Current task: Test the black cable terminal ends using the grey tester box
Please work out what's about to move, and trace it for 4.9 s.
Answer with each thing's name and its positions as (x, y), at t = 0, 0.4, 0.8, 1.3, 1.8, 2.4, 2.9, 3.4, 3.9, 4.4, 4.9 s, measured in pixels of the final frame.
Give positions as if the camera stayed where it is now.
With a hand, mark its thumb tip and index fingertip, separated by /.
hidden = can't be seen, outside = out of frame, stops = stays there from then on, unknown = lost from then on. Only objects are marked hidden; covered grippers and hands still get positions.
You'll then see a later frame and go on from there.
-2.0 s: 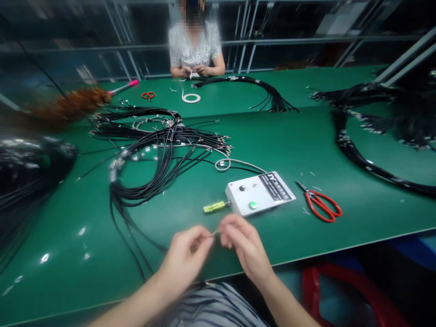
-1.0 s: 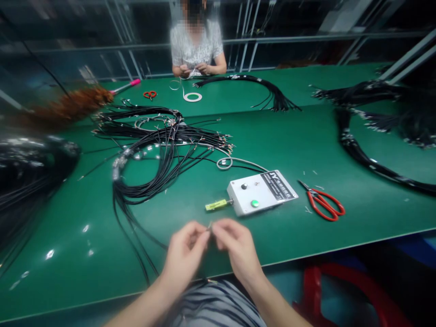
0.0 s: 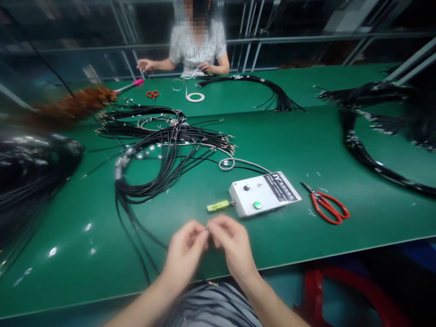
left hand: (210, 229)/(206, 240) (207, 226)/(205, 238) (206, 224)/(203, 236) (207, 225)/(204, 234) (206, 227)/(205, 234) (206, 230)/(206, 237) (209, 235)/(208, 241) (205, 237)/(204, 247) (205, 235)/(202, 246) (201, 238)/(201, 239) (207, 236)/(205, 230)
right hand: (208, 224)/(210, 228) (206, 225)/(208, 232) (204, 225)/(207, 228) (203, 223)/(205, 225) (204, 223)/(205, 224) (207, 224)/(209, 230) (211, 232)/(214, 236) (223, 226)/(226, 228) (204, 232)/(205, 233) (202, 234)/(206, 239) (207, 238)/(211, 246)

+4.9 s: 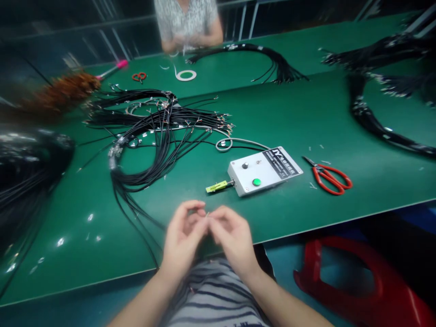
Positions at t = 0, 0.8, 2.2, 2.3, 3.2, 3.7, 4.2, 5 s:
black cable with stripped end: (155, 223) (157, 223) (154, 225) (154, 226) (161, 232) (161, 238) (158, 238) (156, 228)
left hand: (206, 215)/(204, 210) (210, 212)/(207, 215) (209, 214)/(206, 221) (210, 215)/(206, 220) (220, 210)/(215, 211) (210, 215)/(212, 220) (208, 211)/(206, 218) (204, 191)/(202, 197)
right hand: (206, 217)/(211, 224) (210, 217)/(214, 228) (223, 212)/(221, 210) (217, 215)/(217, 206) (219, 213)/(219, 221) (218, 214)/(215, 220) (210, 212)/(212, 216) (222, 185)/(219, 184)

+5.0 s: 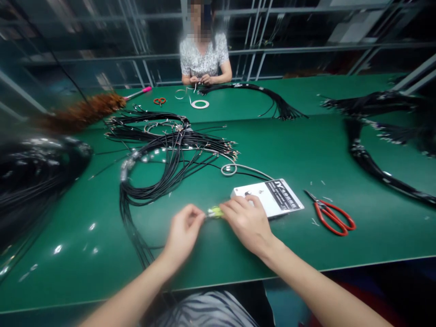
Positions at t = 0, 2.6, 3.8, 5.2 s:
black cable with stripped end: hidden (146, 256) (153, 230) (154, 232)
left hand: (206, 214)/(203, 220) (185, 306)/(185, 312) (210, 241)/(213, 249) (209, 236)/(209, 242)
right hand: (223, 210)/(221, 208) (240, 252)/(235, 244) (218, 239)/(216, 235) (207, 230)/(208, 232)

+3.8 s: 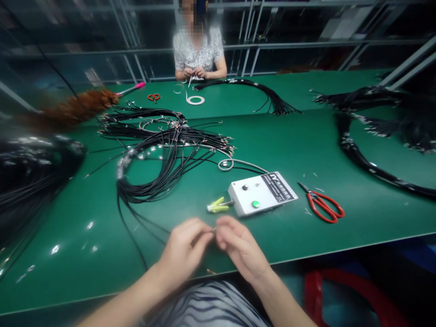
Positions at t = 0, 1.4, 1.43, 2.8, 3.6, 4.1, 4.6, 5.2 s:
black cable with stripped end: (154, 224) (155, 226) (155, 226) (156, 226) (156, 226) (156, 223) (156, 226) (153, 235)
left hand: (210, 232)/(213, 240) (209, 228)/(210, 233) (208, 228)/(209, 233) (213, 227)/(211, 221) (212, 223)/(207, 229) (208, 228)/(210, 224) (215, 222)/(214, 223) (204, 222)/(205, 227)
right hand: (218, 230)/(216, 226) (207, 222)/(208, 224) (206, 222)/(208, 224) (212, 223)/(211, 231) (211, 226)/(211, 233) (215, 225)/(214, 231) (216, 223)/(215, 231) (218, 227)/(214, 218)

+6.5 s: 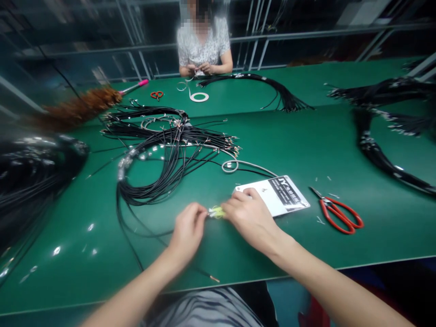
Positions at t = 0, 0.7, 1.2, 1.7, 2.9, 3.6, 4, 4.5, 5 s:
black cable with stripped end: (153, 235) (154, 237) (146, 243) hidden hidden hidden hidden hidden hidden
black cable with stripped end: (160, 241) (160, 241) (160, 241) (158, 250) (151, 241) (152, 241) (151, 240) (150, 242) (151, 244)
left hand: (204, 211)/(208, 216) (205, 212)/(208, 217) (196, 213)/(199, 218) (160, 145)/(144, 128) (207, 246)/(209, 261) (205, 245)/(203, 268) (204, 244)/(205, 265) (212, 243)/(214, 245) (203, 242)/(209, 243)
right hand: (225, 206)/(229, 216) (266, 216)/(260, 207) (268, 230)/(265, 225) (214, 269)/(211, 276) (223, 242)/(215, 243) (218, 237)/(212, 236) (205, 238)/(204, 240) (208, 245)/(211, 254) (224, 238)/(221, 244)

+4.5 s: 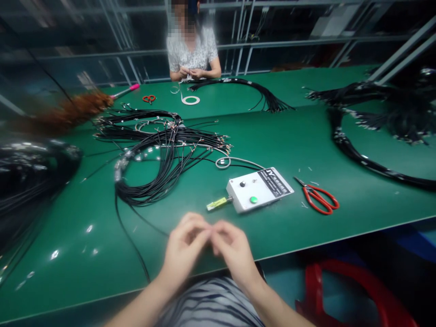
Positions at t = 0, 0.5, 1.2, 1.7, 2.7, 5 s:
left hand: (210, 228)/(212, 231) (202, 229)/(207, 230) (200, 217)/(203, 221) (201, 210)/(204, 213) (203, 207)/(206, 210) unknown
right hand: (207, 230)/(210, 238) (221, 223)/(218, 229) (223, 207)/(217, 202) (223, 202)/(215, 195) (224, 200)/(217, 200) unknown

